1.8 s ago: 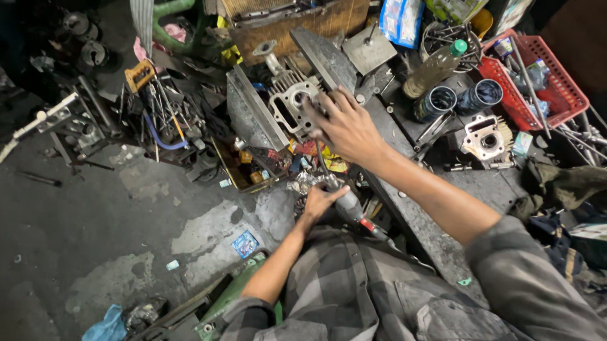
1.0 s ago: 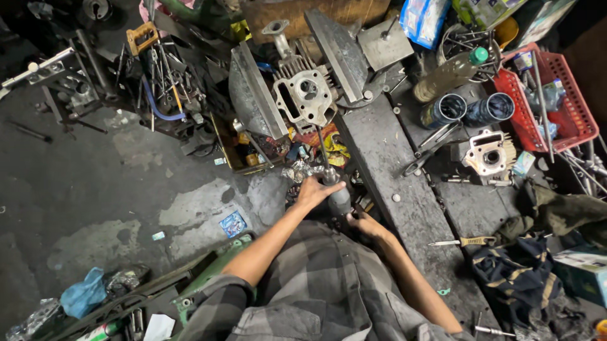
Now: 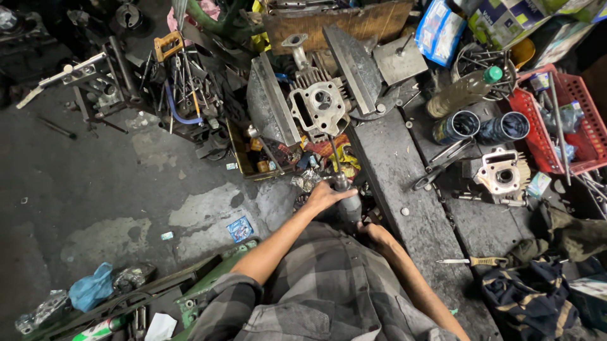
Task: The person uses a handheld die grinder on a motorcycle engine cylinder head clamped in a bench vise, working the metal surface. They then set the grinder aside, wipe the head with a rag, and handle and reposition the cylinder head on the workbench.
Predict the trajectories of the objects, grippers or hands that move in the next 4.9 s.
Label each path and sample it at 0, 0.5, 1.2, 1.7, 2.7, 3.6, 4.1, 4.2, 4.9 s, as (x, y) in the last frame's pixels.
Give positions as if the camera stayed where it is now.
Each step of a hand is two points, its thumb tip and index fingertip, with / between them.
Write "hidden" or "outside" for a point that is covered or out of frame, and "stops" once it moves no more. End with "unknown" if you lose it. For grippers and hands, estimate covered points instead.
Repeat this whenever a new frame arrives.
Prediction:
grey electric drill / die grinder: (348, 206) (347, 206) (344, 205) (347, 206) (342, 201) (345, 187) (342, 188) stops
thin dark rod (drill shaft attachment): (335, 154) (330, 156) (328, 155) (329, 157) (324, 148) (333, 132) (328, 137) stops
left hand: (353, 193)/(348, 187) (351, 195)/(347, 186) (349, 193)/(337, 196) (350, 194)/(339, 196) (346, 190)/(339, 182) (350, 175)/(339, 170) (346, 176)/(341, 169) stops
right hand: (354, 222)/(355, 230) (351, 224)/(351, 228) (349, 223)/(349, 229) (350, 226)/(351, 229) (347, 220)/(349, 221) (349, 206)/(349, 205) (349, 208)/(351, 204) (345, 208)/(346, 211) (346, 212)/(346, 215)

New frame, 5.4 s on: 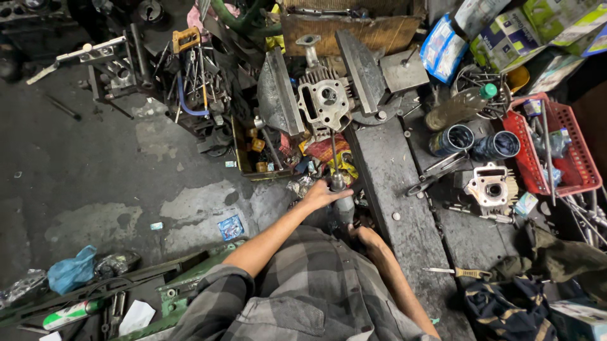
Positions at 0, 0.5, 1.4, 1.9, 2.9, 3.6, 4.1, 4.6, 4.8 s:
grey electric drill / die grinder: (343, 207) (341, 207) (340, 208) (341, 210) (337, 218) (334, 223) (330, 226) stops
thin dark rod (drill shaft attachment): (334, 152) (332, 153) (330, 155) (332, 155) (328, 162) (323, 167) stops
left hand: (349, 194)/(343, 190) (348, 197)/(344, 187) (345, 197)/(339, 190) (346, 199)/(340, 193) (341, 207)/(336, 199) (337, 214)/(335, 202) (332, 216)/(332, 203) stops
right hand: (344, 225)/(345, 232) (342, 229)/(343, 232) (342, 228)/(342, 229) (340, 229)/(342, 235) (339, 238)/(339, 239) (337, 243)/(337, 245) (332, 242)/(330, 246) (337, 231)/(326, 245) (333, 235)/(333, 241)

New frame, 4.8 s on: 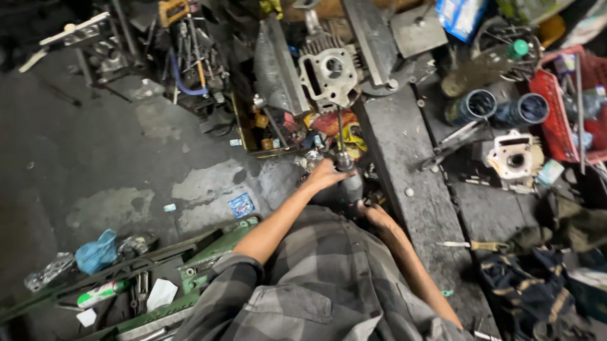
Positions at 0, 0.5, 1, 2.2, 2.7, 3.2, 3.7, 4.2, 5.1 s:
grey electric drill / die grinder: (351, 185) (351, 187) (351, 187) (347, 183) (342, 174) (336, 167) (332, 164) (332, 168) (338, 180)
thin dark rod (drill shaft attachment): (340, 130) (340, 132) (340, 131) (335, 127) (328, 118) (322, 107) (318, 105) (317, 108) (324, 122)
left hand: (355, 174)/(350, 163) (356, 176)/(354, 163) (354, 176)/(352, 164) (353, 169)/(340, 164) (347, 160)/(336, 150) (343, 151)/(331, 137) (340, 146)/(321, 131) (339, 149)/(326, 140) (342, 165)/(330, 154)
right hand: (356, 196)/(356, 203) (354, 201)/(350, 206) (353, 203)/(361, 191) (348, 195)/(364, 184) (342, 189)/(350, 175) (337, 182)/(339, 173) (332, 180)/(333, 174) (332, 182)/(334, 180) (340, 196)/(351, 191)

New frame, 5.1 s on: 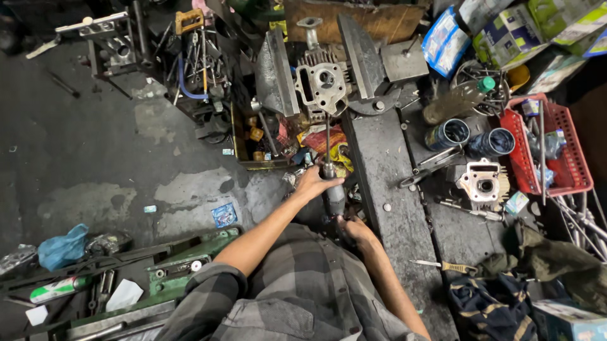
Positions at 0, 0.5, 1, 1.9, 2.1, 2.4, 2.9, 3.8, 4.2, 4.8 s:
grey electric drill / die grinder: (335, 197) (338, 204) (339, 203) (338, 205) (338, 205) (338, 205) (339, 205) (334, 205) (323, 209) (347, 237)
thin dark rod (drill shaft attachment): (327, 138) (331, 148) (332, 147) (332, 150) (333, 151) (332, 152) (332, 153) (326, 152) (318, 148) (303, 139)
left hand: (341, 181)/(329, 170) (345, 191)/(332, 171) (346, 190)/(331, 169) (346, 191)/(332, 175) (347, 191)/(332, 173) (347, 193)/(330, 170) (345, 192)/(330, 173) (339, 193)/(329, 178) (321, 193)/(318, 184) (357, 240)/(365, 202)
right hand: (335, 214)/(346, 210) (340, 224)/(342, 225) (342, 222)/(354, 211) (340, 225)/(344, 223) (341, 225)/(350, 227) (340, 225)/(349, 227) (339, 222)/(349, 224) (333, 222)/(331, 225) (321, 223)/(324, 226) (319, 268)/(330, 248)

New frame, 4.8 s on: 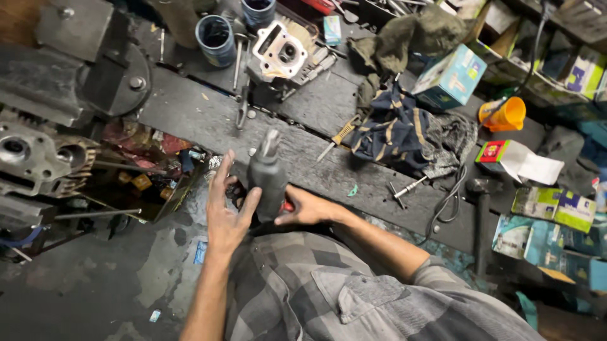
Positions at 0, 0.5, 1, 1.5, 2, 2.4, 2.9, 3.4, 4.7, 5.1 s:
grey electric drill / die grinder: (267, 180) (311, 119) (307, 148) stops
dark blue rag with tan stripes: (391, 131) (391, 131) (367, 139) (275, 143) (280, 139) hidden hidden hidden hidden (444, 107)
left hand: (256, 190)/(224, 157) (250, 193)/(244, 169) (283, 178)/(288, 154) (208, 136)/(240, 134) (228, 178)/(214, 171) (194, 225)/(180, 187) (159, 143)/(182, 142) (155, 159)/(178, 143) (191, 179)/(193, 153) (181, 168)/(196, 150)
right hand: (275, 225)/(269, 200) (312, 155)/(317, 141) (368, 131)/(367, 120) (247, 198)/(234, 170) (352, 82)/(346, 75) unknown

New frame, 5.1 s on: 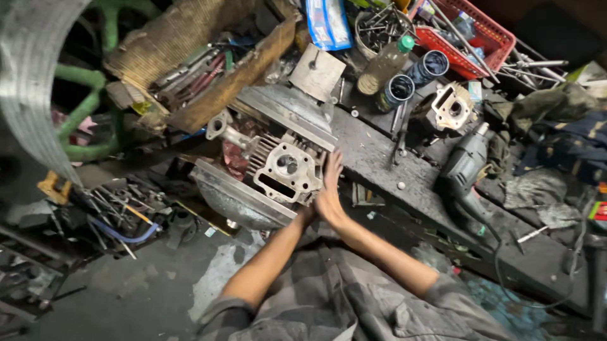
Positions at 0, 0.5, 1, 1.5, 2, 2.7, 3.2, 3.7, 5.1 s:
left hand: (314, 173)/(321, 161) (314, 182)/(319, 170) (316, 182)/(315, 169) (315, 183)/(302, 168) (319, 182)/(310, 167) (320, 179)/(313, 164) (321, 181)/(315, 166) (315, 185)/(311, 171) (314, 191)/(315, 176)
right hand: (318, 167)/(335, 140) (320, 157)/(348, 134) (317, 157)/(344, 134) (313, 169)/(333, 142) (315, 166)/(331, 141) (317, 166)/(340, 143) (320, 182)/(334, 147) (318, 167)/(336, 142) (324, 160)/(344, 138)

